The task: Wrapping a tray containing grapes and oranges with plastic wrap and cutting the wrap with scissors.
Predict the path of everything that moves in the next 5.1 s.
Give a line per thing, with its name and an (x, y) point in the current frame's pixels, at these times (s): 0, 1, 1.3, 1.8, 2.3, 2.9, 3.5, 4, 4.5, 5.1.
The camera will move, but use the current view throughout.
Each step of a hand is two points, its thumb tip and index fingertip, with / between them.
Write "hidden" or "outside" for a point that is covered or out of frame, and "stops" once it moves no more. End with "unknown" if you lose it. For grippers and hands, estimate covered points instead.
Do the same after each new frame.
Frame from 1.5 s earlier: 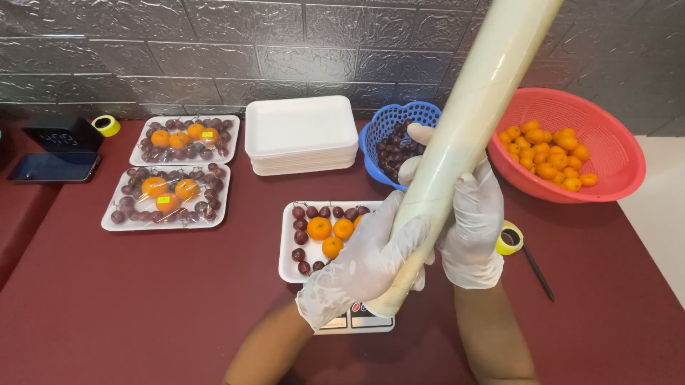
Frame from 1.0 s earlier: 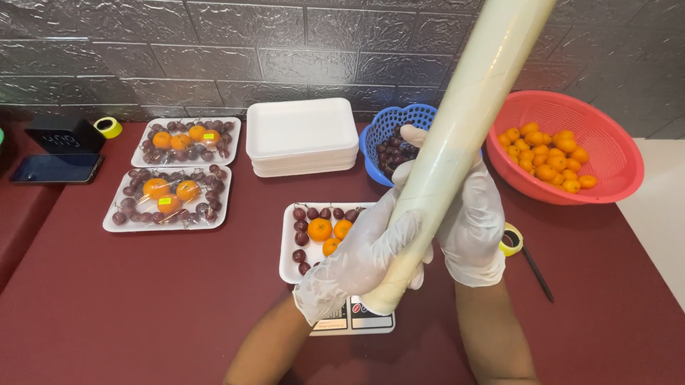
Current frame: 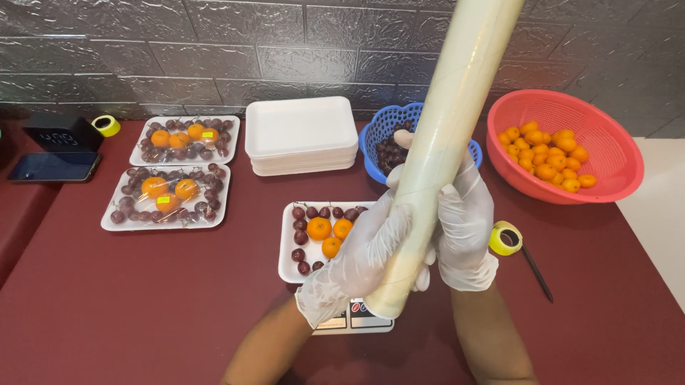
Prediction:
roll of plastic wrap: (441, 144) (425, 145) (415, 144) (413, 144) (398, 142) (389, 139) (379, 140) (370, 140) (362, 138) (352, 138)
left hand: (410, 213)/(425, 209) (405, 201)/(418, 211) (403, 190)/(416, 201) (394, 198)/(413, 198) (363, 184)/(400, 193) (320, 172)/(370, 182) (291, 180)/(346, 184) (266, 195)/(323, 191) (250, 209)/(304, 197) (241, 226)/(290, 204)
right hand: (421, 166)/(437, 120) (421, 194)/(423, 129) (419, 202)/(403, 130) (437, 211)/(414, 130) (382, 222)/(410, 131) (369, 222)/(402, 128) (369, 231)/(399, 129) (396, 148)/(406, 185) (394, 152)/(399, 183) (385, 188)/(388, 193)

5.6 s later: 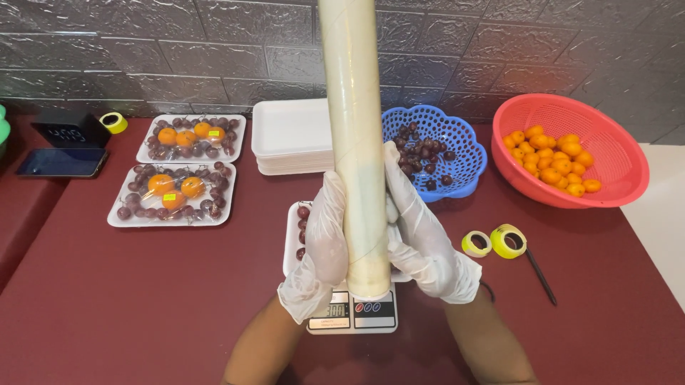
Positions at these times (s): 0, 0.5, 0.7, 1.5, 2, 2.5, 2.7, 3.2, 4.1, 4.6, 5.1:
roll of plastic wrap: (356, 139) (348, 137) (346, 137) (343, 136) (343, 136) (344, 135) (343, 136) (406, 146) (345, 253) (369, 276) (378, 266)
left hand: (251, 251)/(289, 221) (261, 221)/(300, 208) (271, 203)/(307, 201) (323, 175)/(345, 162) (328, 197)/(317, 221) (332, 183)/(326, 220) (333, 182)/(327, 224) (400, 202)/(395, 178) (329, 165)/(337, 164) (415, 236)/(400, 203) (425, 233)/(397, 189)
right hand: (403, 193)/(376, 157) (361, 263)/(386, 161) (359, 282)/(381, 161) (366, 271)/(379, 158) (375, 260)/(378, 161) (379, 252)/(379, 157) (365, 254)/(383, 157) (402, 192)/(423, 123) (347, 273)/(337, 239) (434, 195)/(435, 175) (433, 191)/(445, 191)

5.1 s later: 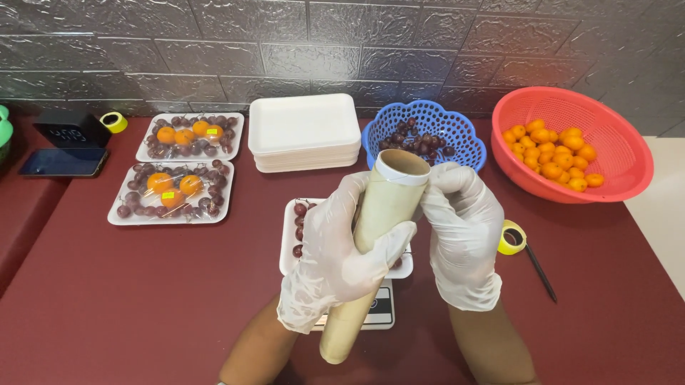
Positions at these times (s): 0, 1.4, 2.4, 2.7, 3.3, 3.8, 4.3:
roll of plastic wrap: (366, 262) (346, 258) (351, 273) (351, 278) (350, 271) (347, 269) (341, 262)
left hand: (411, 228)/(384, 185) (390, 213)/(366, 176) (390, 232)/(376, 182) (394, 243)/(385, 189) (394, 243)/(388, 218) (393, 244)/(391, 208) (372, 229)/(374, 185)
right hand: (422, 186)/(434, 186) (426, 178)/(424, 183) (399, 204)/(397, 200) (403, 196)/(404, 201) (404, 191)/(406, 191) (400, 193)/(407, 191) (399, 200)/(382, 189)

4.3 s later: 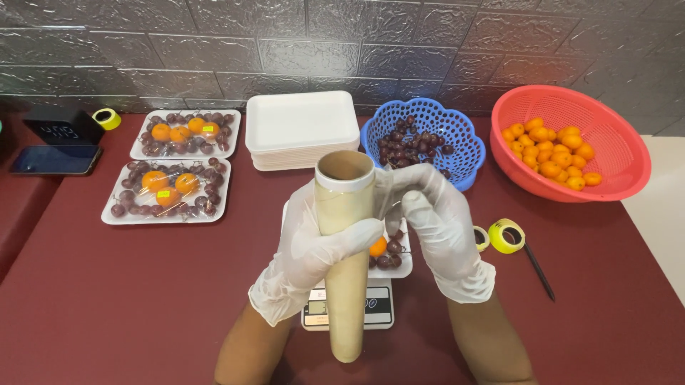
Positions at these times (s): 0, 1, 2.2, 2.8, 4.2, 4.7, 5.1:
roll of plastic wrap: (346, 262) (323, 252) (298, 243) (281, 233) (247, 228) (225, 224) (218, 220)
left hand: (379, 229)/(378, 184) (356, 188)/(341, 172) (302, 179)/(302, 146) (285, 165)/(256, 139) (208, 168)/(191, 126) (166, 170)/(159, 127) (159, 168)/(152, 125)
right hand: (405, 200)/(386, 188) (363, 210)/(357, 210) (343, 236)/(342, 241) (327, 257)/(319, 241) (321, 256)/(316, 256) (323, 260)/(318, 257) (321, 252)/(311, 251)

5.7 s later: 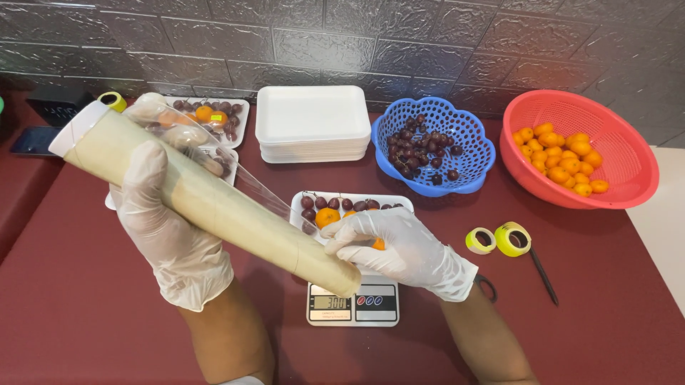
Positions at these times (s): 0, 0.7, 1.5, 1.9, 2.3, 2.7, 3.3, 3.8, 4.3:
roll of plastic wrap: (222, 209) (215, 204) (394, 147) (404, 178) (417, 175) (431, 186) (437, 188) (451, 151) (432, 128)
left hand: (158, 154)/(152, 105) (168, 152)/(151, 101) (525, 139)/(519, 88) (539, 188)/(544, 150) (582, 207)/(542, 153) outside/(554, 172) outside/(554, 193) (438, 190)/(440, 147) (412, 175)/(413, 123)
right hand: (340, 252)/(330, 250) (343, 258)/(340, 255) (324, 249)/(316, 242) (360, 226)/(377, 218) (371, 198)/(377, 178) (370, 206)/(384, 190) (375, 204)/(388, 177) (438, 173)/(457, 120) (474, 169)/(452, 125)

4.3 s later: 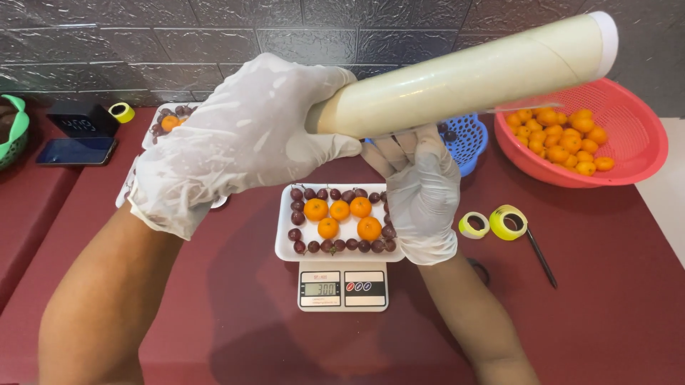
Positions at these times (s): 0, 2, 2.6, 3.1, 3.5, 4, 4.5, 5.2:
roll of plastic wrap: (380, 107) (443, 108) (428, 84) (432, 73) (439, 86) (399, 110) (364, 83) (392, 80)
left hand: (354, 151)/(356, 102) (430, 158)/(424, 100) (421, 138)/(407, 79) (434, 131)/(419, 69) (421, 142)/(412, 73) (377, 143)/(374, 92) (345, 131)/(320, 71) (396, 130)/(344, 69)
right hand: (426, 144)/(412, 104) (413, 158)/(389, 142) (377, 173)/(370, 158) (378, 173)/(373, 164) (378, 146)/(369, 128) (478, 138)/(462, 110) (458, 139)/(439, 94) (463, 142)/(450, 97)

